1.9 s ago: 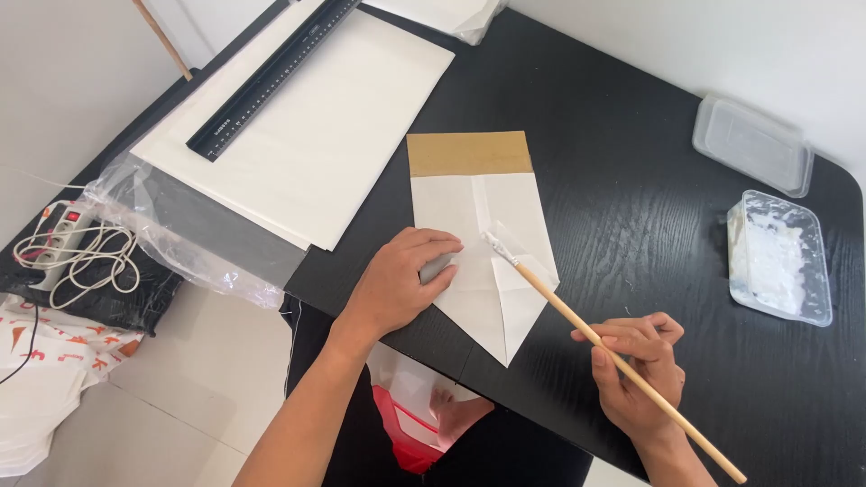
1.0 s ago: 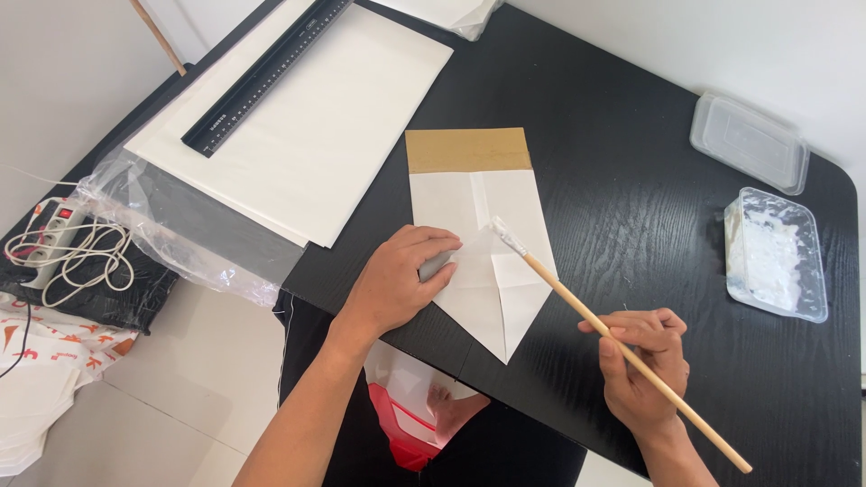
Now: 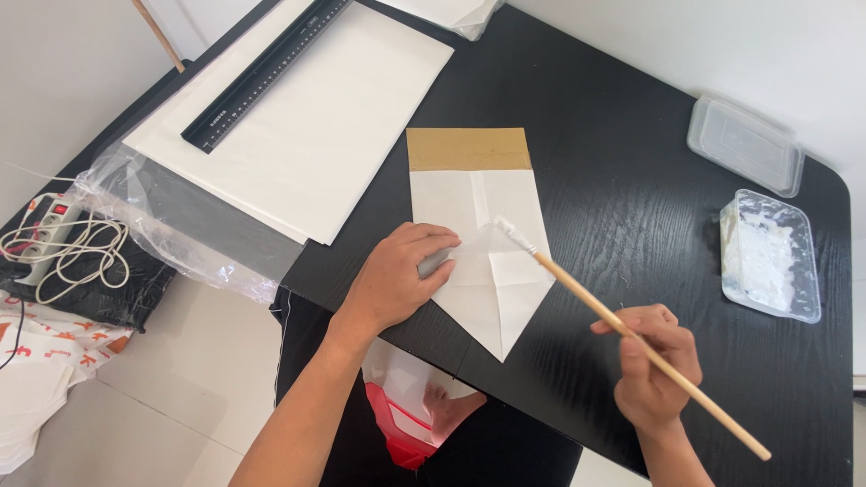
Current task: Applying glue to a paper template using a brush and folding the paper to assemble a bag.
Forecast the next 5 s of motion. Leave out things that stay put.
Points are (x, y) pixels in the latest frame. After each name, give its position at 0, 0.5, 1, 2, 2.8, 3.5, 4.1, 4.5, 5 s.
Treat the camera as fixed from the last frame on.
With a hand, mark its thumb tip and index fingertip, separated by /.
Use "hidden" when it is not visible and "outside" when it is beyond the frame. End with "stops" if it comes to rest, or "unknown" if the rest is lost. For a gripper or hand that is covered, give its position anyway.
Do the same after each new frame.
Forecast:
long wooden glue brush: (632, 338) (707, 309) (759, 195) (683, 160) (660, 166) (665, 167) (674, 163) (660, 165) (649, 167)
right hand: (631, 336)/(633, 330) (697, 304)/(701, 301) (756, 185)/(748, 183) (656, 155)/(653, 169) (641, 157)/(622, 168) (640, 158)/(622, 168) (646, 163)/(646, 175) (627, 164)/(619, 174) (617, 167)/(604, 176)

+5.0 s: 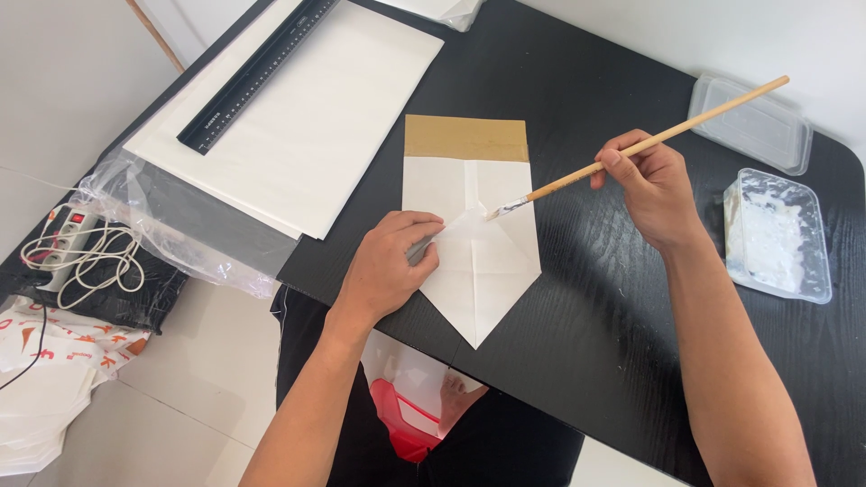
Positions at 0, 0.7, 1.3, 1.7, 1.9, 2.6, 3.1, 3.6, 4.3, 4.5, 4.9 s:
long wooden glue brush: (637, 147) (634, 149) (652, 143) (655, 148) (685, 170) (666, 306) (614, 330) (599, 334) (595, 338) (631, 316) (683, 196)
right hand: (605, 149)/(592, 159) (605, 151)/(593, 163) (624, 146)/(617, 157) (627, 151)/(619, 162) (668, 169)/(653, 168) (611, 271)/(611, 271) (567, 293)/(578, 295) (552, 298)/(561, 301) (547, 303)/(556, 305) (589, 291)/(584, 291) (666, 190)/(665, 190)

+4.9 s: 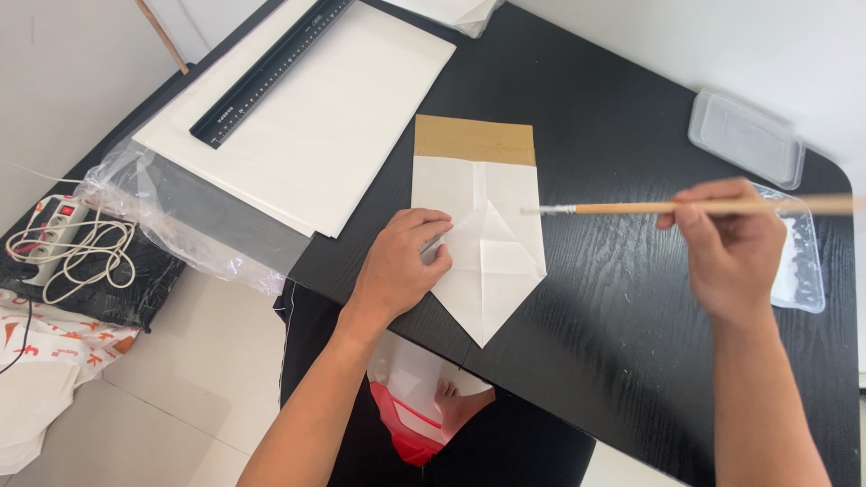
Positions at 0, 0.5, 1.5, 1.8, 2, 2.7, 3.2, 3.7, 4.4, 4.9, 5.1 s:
long wooden glue brush: (697, 207) (675, 142) (658, 146) (657, 148) (657, 147) (655, 150) (657, 151) stops
right hand: (680, 201)/(679, 200) (631, 149)/(625, 159) (621, 146)/(605, 158) (616, 150)/(601, 161) (616, 151)/(603, 163) (617, 151)/(598, 161) (620, 152)/(601, 163) (620, 154)/(604, 164) (617, 158)/(603, 170) (619, 160)/(606, 171) (625, 154)/(609, 163)

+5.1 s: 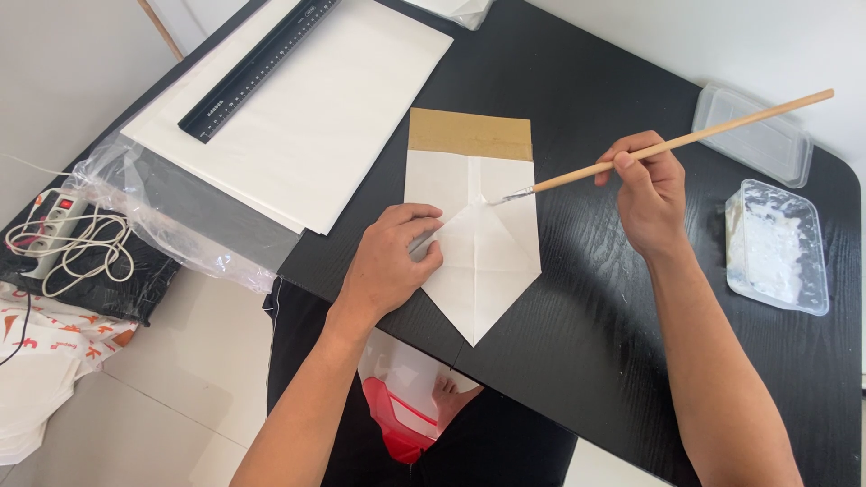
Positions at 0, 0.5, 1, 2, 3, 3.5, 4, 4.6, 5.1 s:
long wooden glue brush: (659, 149) (661, 149) (661, 145) (638, 162) (633, 174) (625, 185) (621, 183) (713, 272) (634, 319)
right hand: (621, 149)/(605, 159) (623, 147)/(608, 156) (613, 156)/(601, 170) (638, 157)/(624, 139) (609, 161)/(592, 149) (614, 169)/(595, 158) (610, 171)/(595, 157) (665, 237)/(654, 220) (587, 284)/(599, 278)

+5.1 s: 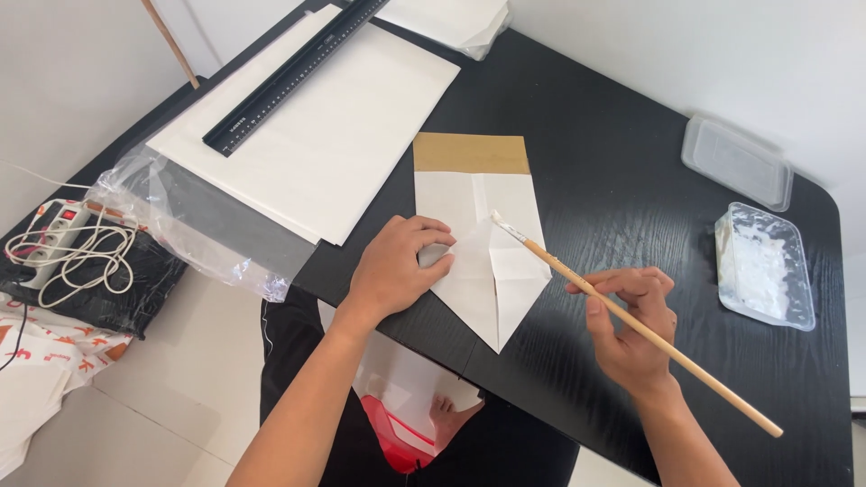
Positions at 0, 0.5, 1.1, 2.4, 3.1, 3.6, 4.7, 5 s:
long wooden glue brush: (636, 325) (618, 297) (613, 290) (610, 310) (707, 269) (675, 173) (772, 185) outside
left hand: (457, 256)/(452, 247) (455, 255)/(453, 244) (450, 255)/(455, 243) (450, 255)/(455, 243) (455, 251)/(448, 244) (445, 245)/(442, 239) (440, 248)/(444, 242) (444, 253)/(445, 243)
right hand: (592, 292)/(602, 287) (575, 292)/(582, 292) (575, 294)/(584, 296) (561, 302)/(568, 303) (661, 253)/(658, 248) (632, 170)/(615, 181) (721, 182)/(706, 188) (853, 278)/(839, 265)

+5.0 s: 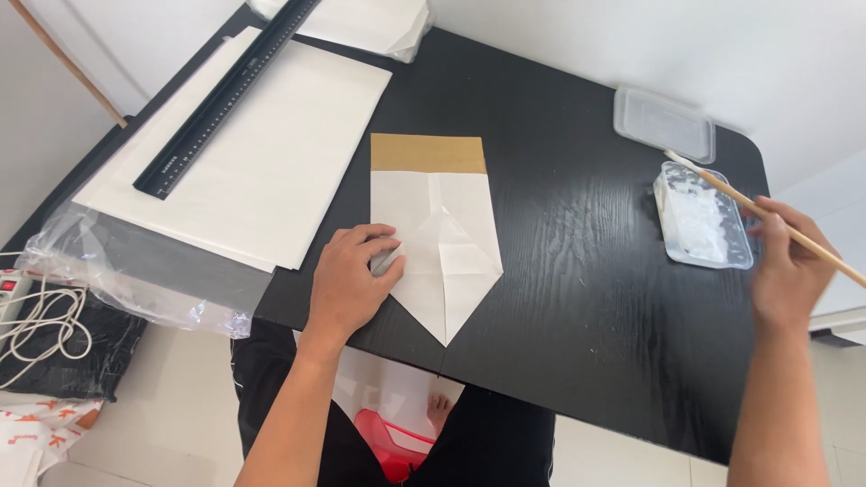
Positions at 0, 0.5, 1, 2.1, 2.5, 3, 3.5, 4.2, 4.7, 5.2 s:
long wooden glue brush: (769, 218) (760, 299) (745, 288) stops
left hand: (399, 257)/(399, 246) (401, 260)/(401, 247) (410, 256)/(400, 248) (403, 262)/(413, 237) (403, 266)/(419, 249) (406, 269)/(423, 268) (394, 261)/(407, 256) (410, 276)/(431, 281) (409, 275)/(432, 282) (396, 268)/(411, 261)
right hand: (768, 213)/(755, 204) (745, 294)/(762, 261) unknown

